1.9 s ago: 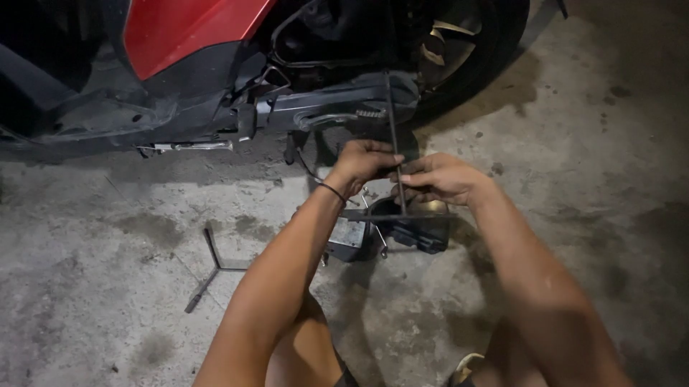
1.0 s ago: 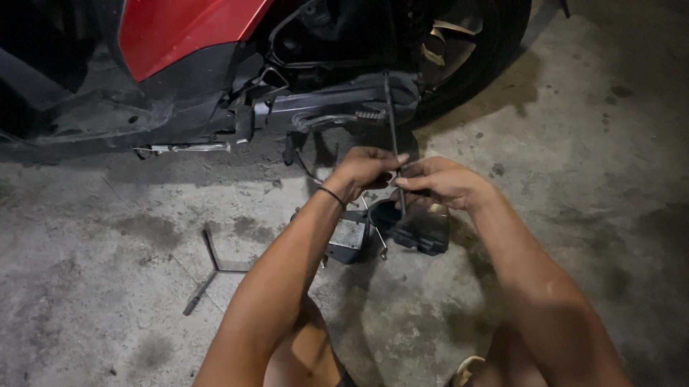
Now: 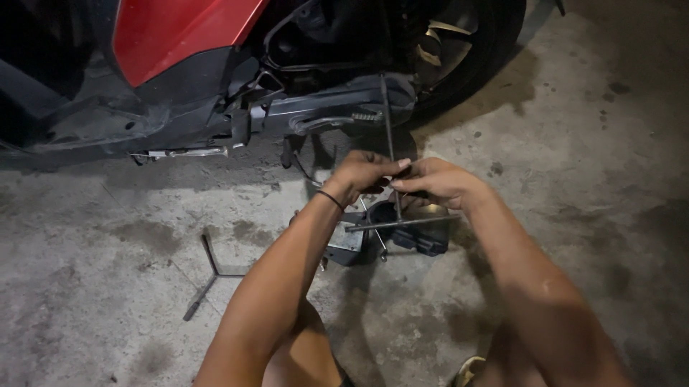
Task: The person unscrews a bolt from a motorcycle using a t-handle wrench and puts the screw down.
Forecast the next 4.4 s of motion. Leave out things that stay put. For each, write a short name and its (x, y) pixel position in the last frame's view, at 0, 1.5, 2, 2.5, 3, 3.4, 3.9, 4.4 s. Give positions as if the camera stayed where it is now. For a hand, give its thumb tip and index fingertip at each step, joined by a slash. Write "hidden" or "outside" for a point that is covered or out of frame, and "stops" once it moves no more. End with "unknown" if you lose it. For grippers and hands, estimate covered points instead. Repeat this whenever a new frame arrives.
left hand: (408, 164)/(397, 167) (406, 160)/(395, 155) (402, 156)/(392, 155) (408, 169)/(392, 165) (407, 169)/(397, 158) (402, 163)/(386, 153) (406, 170)/(390, 162) (401, 171)/(390, 160)

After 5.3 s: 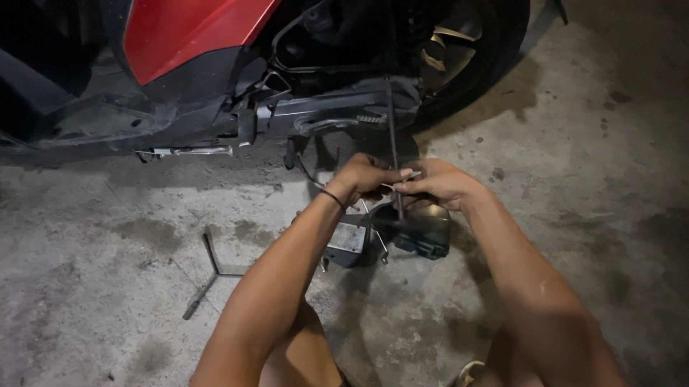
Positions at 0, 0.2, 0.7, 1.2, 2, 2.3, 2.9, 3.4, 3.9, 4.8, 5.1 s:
left hand: (410, 175)/(389, 171) (409, 177)/(393, 172) (411, 174)/(400, 162) (405, 171)/(398, 158) (409, 170)/(396, 160) (410, 172)/(398, 158) (411, 177)/(399, 160) (409, 171)/(400, 158) (407, 177)/(396, 164) (411, 168)/(401, 159) (413, 169)/(405, 157)
right hand: (393, 188)/(392, 172) (394, 187)/(397, 172) (394, 184)/(391, 173) (399, 186)/(393, 174) (403, 178)/(401, 168) (409, 187)/(395, 171) (401, 190)/(405, 168) (406, 188)/(393, 169) (395, 188)/(395, 166) (399, 181)/(399, 161) (401, 186)/(395, 165)

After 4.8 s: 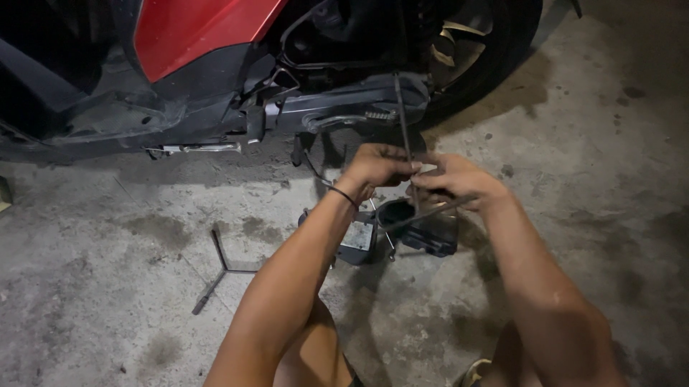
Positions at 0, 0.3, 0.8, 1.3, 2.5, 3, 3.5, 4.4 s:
right hand: (409, 177)/(408, 157) (411, 182)/(405, 161) (416, 177)/(407, 159) (412, 179)/(403, 163) (410, 179)/(407, 159) (412, 180)/(411, 159) (424, 170)/(417, 154) (407, 181)/(407, 164)

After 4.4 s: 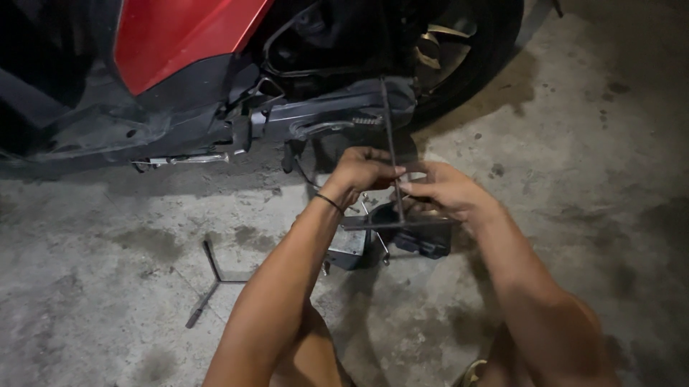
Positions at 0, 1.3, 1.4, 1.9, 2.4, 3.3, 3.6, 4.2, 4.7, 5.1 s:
T-handle wrench: (394, 166) (385, 171) (389, 171) (394, 174) (380, 171) (287, 270) (312, 258) (390, 203) (422, 176) (428, 173)
small metal bolt: hidden hidden hidden hidden (402, 96) (349, 209) hidden hidden hidden hidden
left hand: (406, 171)/(394, 158) (395, 175)/(391, 165) (396, 178)/(393, 167) (405, 185)/(399, 172) (379, 207)/(373, 187) (294, 271)/(293, 262) (310, 250)/(312, 241) (398, 198)/(388, 184) (437, 169)/(418, 160) (443, 159)/(421, 151)
right hand: (395, 188)/(395, 171) (394, 117)/(408, 111) (386, 98)/(402, 92) (382, 88)/(392, 86) (393, 104)/(405, 101) (349, 212)/(353, 208) (345, 215)/(346, 210) (407, 179)/(398, 177) (411, 251)/(429, 194) (435, 233)/(439, 202)

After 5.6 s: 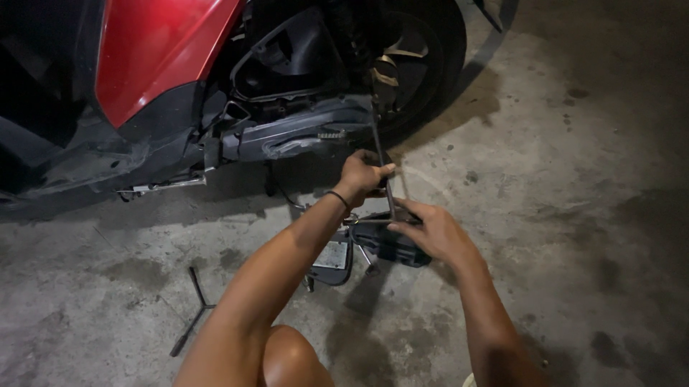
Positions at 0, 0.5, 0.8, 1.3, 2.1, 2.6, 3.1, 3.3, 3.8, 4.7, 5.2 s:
T-handle wrench: (384, 174) (386, 173) (387, 171) (387, 170) (390, 176) (394, 173) (395, 174) (395, 174) (396, 174) (402, 178) (394, 170)
left hand: (396, 163)/(378, 158) (402, 163)/(383, 158) (399, 160)/(381, 157) (396, 162)/(387, 159) (397, 226)/(385, 230) (406, 216)/(387, 223) (402, 225)/(389, 225) (404, 219)/(389, 224) (408, 218)/(391, 222) (401, 220)/(398, 218) (398, 222)/(391, 220)
right hand: (389, 228)/(391, 201) (393, 226)/(396, 202) (397, 221)/(399, 200) (402, 216)/(431, 195) (438, 202)/(422, 203) (464, 189)/(452, 214) (449, 189)/(449, 210) (441, 187)/(438, 191) (422, 218)/(418, 211) (426, 216)/(419, 212) (419, 224)/(415, 218)

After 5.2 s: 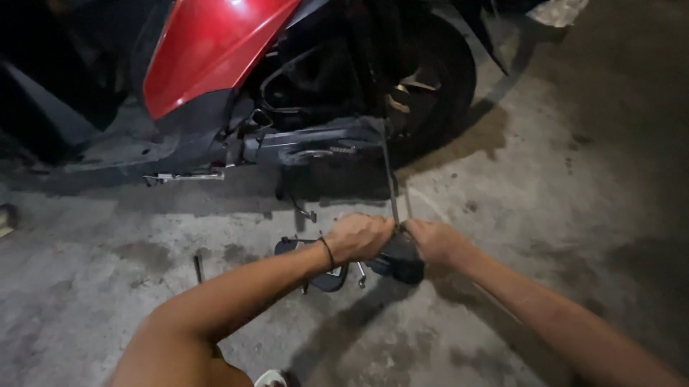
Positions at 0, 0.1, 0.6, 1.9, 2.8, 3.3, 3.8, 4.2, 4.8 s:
T-handle wrench: (391, 185) (389, 183) (390, 184) (393, 188) (386, 192) (388, 197) stops
left hand: (389, 232)/(383, 230) (389, 233)/(384, 232) (395, 236)/(387, 230) (377, 228)/(373, 234) (380, 244)/(373, 231) (389, 242)/(377, 239) (385, 252)/(376, 243) (386, 249)/(375, 245) (395, 251)/(388, 248)
right hand: (408, 236)/(406, 232) (405, 238)/(404, 229) (408, 241)/(401, 225) (400, 240)/(399, 233) (399, 241)/(398, 239) (401, 243)/(395, 235) (397, 243)/(396, 239) (395, 243)/(396, 243) (401, 244)/(411, 246)

